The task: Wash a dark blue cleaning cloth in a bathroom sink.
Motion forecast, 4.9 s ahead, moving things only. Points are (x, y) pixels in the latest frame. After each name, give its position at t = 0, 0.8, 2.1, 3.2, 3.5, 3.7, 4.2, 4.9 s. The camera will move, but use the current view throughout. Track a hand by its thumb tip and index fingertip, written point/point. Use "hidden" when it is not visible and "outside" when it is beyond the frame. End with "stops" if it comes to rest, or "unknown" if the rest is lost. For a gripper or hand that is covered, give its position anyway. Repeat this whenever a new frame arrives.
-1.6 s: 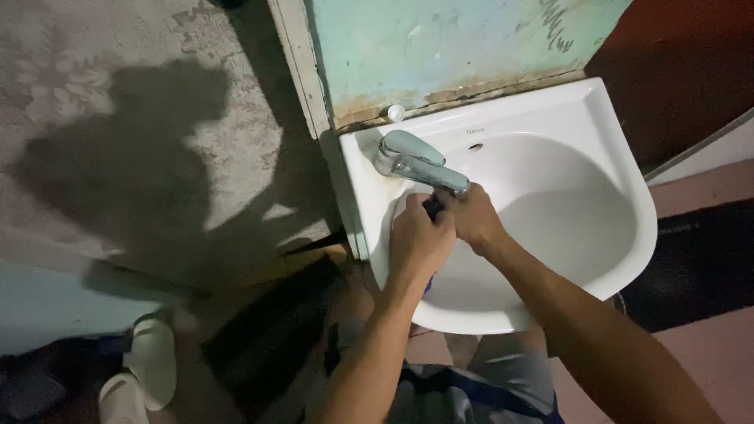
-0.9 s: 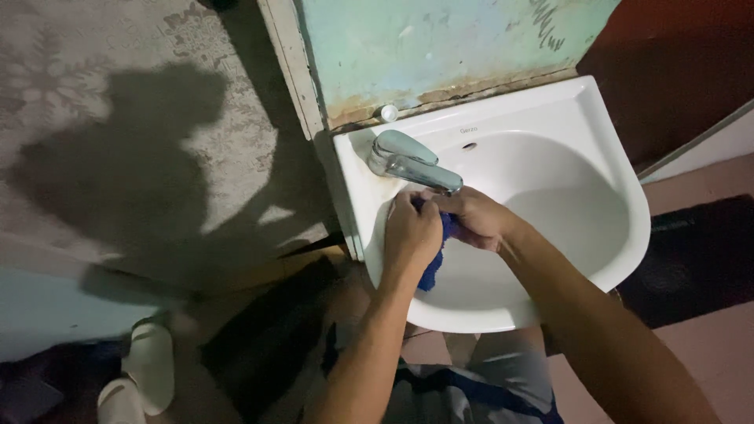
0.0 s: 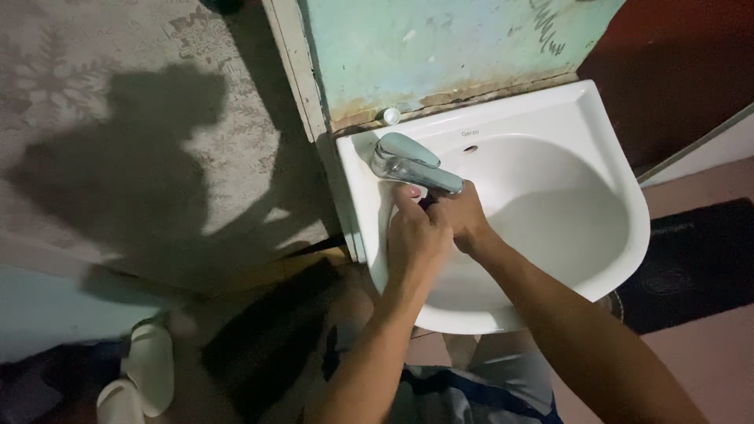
left hand: (433, 205)/(412, 191) (430, 210)/(409, 191) (433, 215)/(410, 186) (428, 204)/(409, 183) (428, 208)/(413, 186) (426, 209)/(410, 186) (447, 198)/(416, 186) (432, 207)/(416, 186)
right hand: (428, 202)/(427, 205) (427, 205)/(421, 203) (426, 208)/(423, 199) (440, 201)/(431, 193) (434, 198)/(433, 199) (426, 203)/(427, 198) (429, 203)/(430, 207) (448, 197)/(434, 189)

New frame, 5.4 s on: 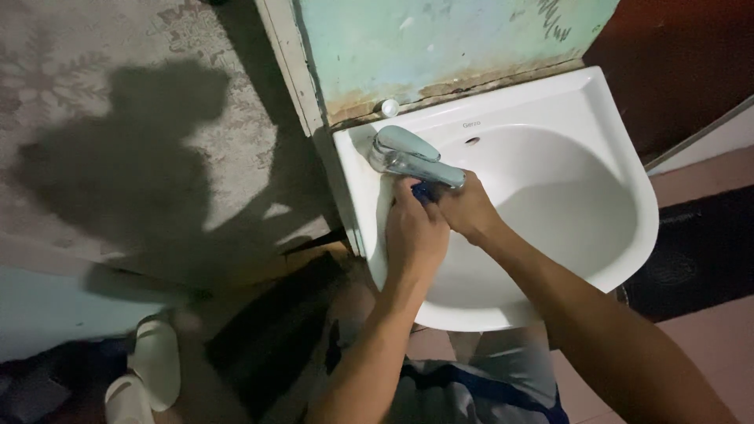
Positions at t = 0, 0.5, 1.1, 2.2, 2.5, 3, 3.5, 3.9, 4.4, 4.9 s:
dark blue cleaning cloth: (423, 193) (429, 195) (438, 245) (459, 178) (455, 210) (448, 198) (442, 202) (458, 199) (466, 205) (470, 194)
left hand: (427, 203)/(415, 181) (431, 201)/(426, 206) (446, 184)/(435, 203) (457, 187)/(440, 201) (461, 196)/(440, 209) (442, 208)/(435, 204) (453, 202)/(439, 218) (455, 188)/(442, 204) (455, 181)/(441, 182) (474, 187)/(447, 178)
right hand: (426, 188)/(424, 191) (433, 180)/(427, 188) (450, 155)/(438, 182) (467, 146)/(451, 165) (479, 142)/(464, 159) (459, 153)/(444, 170) (466, 153)/(455, 170) (472, 147)/(461, 165) (464, 161)/(454, 165) (490, 166)/(469, 160)

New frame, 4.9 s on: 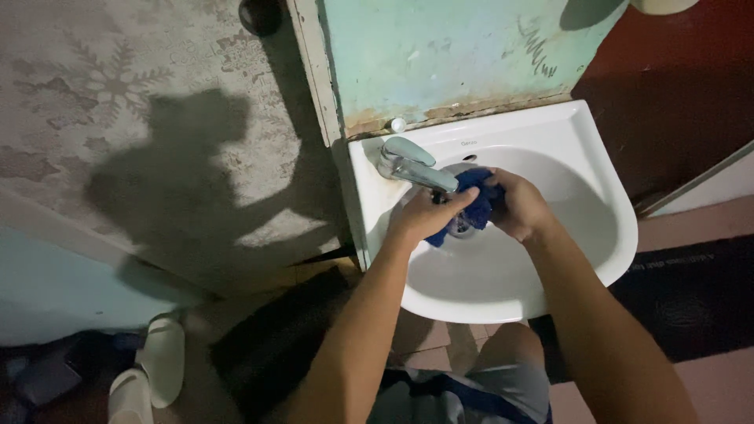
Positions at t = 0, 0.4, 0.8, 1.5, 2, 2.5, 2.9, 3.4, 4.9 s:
dark blue cleaning cloth: (471, 203) (469, 208) (466, 205) (464, 207) (460, 209) (460, 197) (462, 209) (468, 215) (462, 220)
left hand: (475, 194)/(452, 189) (461, 191)/(444, 178) (454, 189)/(444, 185) (438, 177)/(449, 187) (436, 184)/(446, 199) (423, 187)/(424, 189) (419, 186)/(428, 193) (433, 174)/(436, 179) (446, 188)/(442, 199)
right hand: (490, 178)/(472, 173) (482, 201)/(476, 186) (457, 212)/(448, 194) (450, 218)/(445, 202) (453, 197)/(461, 215) (481, 178)/(475, 182) (470, 190)/(467, 201) (456, 203)/(452, 197) (464, 196)/(466, 206)

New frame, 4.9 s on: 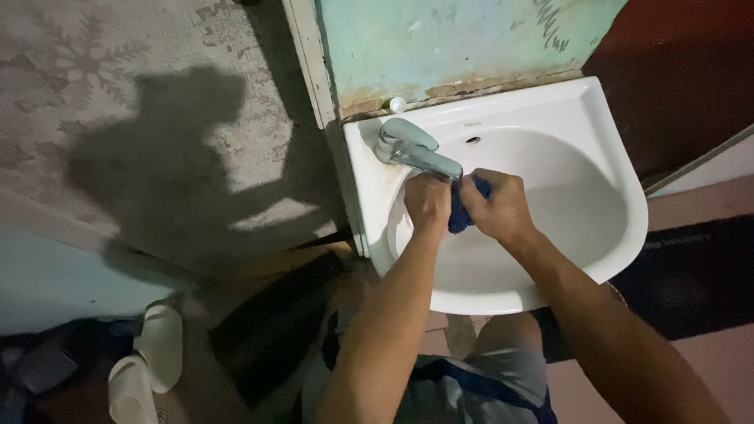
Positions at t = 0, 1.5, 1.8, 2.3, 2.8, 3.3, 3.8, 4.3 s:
left hand: (445, 171)/(441, 183) (410, 170)/(429, 180) (438, 173)/(451, 174) (438, 169)/(445, 178) (431, 166)/(430, 178) (449, 167)/(450, 179) (446, 177)/(459, 178) (447, 177)/(451, 180)
right hand: (465, 180)/(467, 191) (465, 182)/(463, 186) (470, 173)/(467, 181) (461, 175)/(463, 185) (459, 182)/(464, 182) (501, 163)/(481, 173) (483, 171)/(470, 186) (459, 177)/(464, 179)

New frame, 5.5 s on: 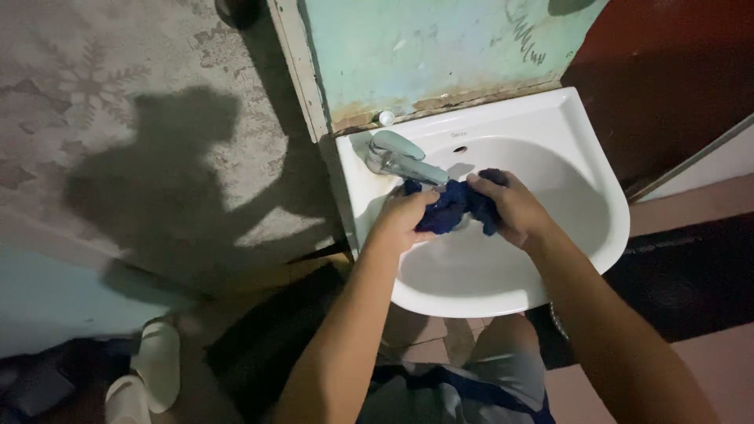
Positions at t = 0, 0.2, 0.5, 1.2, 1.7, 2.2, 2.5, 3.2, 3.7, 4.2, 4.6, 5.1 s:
dark blue cleaning cloth: (454, 205) (444, 205) (438, 208) (440, 208) (438, 216) (442, 207) (444, 212) (440, 220) (439, 211) (446, 206) (447, 206) (438, 216)
left hand: (435, 194)/(434, 186) (430, 185)/(425, 184) (428, 172)/(427, 190) (422, 177)/(423, 185) (419, 175)/(428, 186) (427, 172)/(416, 191) (413, 176)/(420, 186) (419, 177)/(412, 186) (419, 179)/(424, 187) (427, 173)/(419, 185) (432, 193)/(437, 191) (419, 174)/(409, 188)
right hand: (470, 179)/(466, 186) (442, 199)/(448, 191) (448, 177)/(452, 187) (437, 200)/(443, 191) (436, 181)/(441, 181) (446, 188)/(450, 191) (439, 200)/(441, 189) (442, 186)/(446, 196) (442, 215)/(443, 186) (455, 184)/(450, 183) (453, 173)/(453, 198) (442, 191)/(446, 194)

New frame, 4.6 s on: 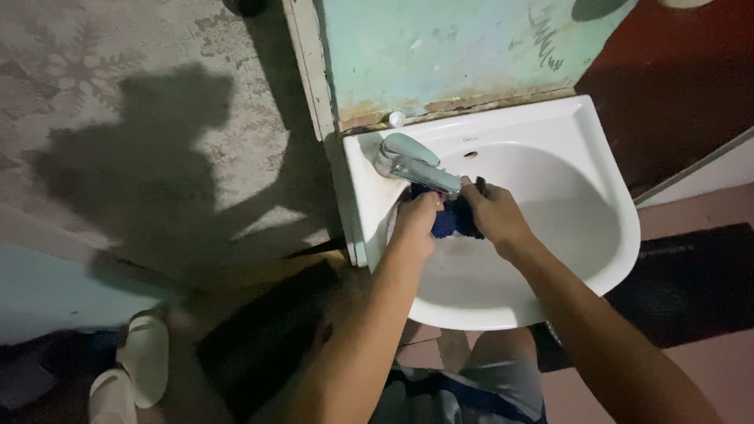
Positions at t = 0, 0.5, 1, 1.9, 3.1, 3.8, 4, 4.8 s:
dark blue cleaning cloth: (454, 213) (445, 223) (449, 229) (455, 219) (455, 217) (451, 240) stops
left hand: (439, 199)/(443, 197) (427, 179)/(414, 193) (426, 183)/(424, 188) (428, 182)/(428, 191) (442, 198)/(431, 182) (472, 202)/(437, 182) (469, 183)/(438, 181) (457, 177)/(444, 179)
right hand: (463, 180)/(461, 206) (451, 198)/(454, 201) (455, 204)/(457, 206) (468, 226)/(456, 206) (443, 255)/(447, 200) (435, 230)/(437, 223) (437, 217)/(446, 215) (442, 244)/(428, 228)

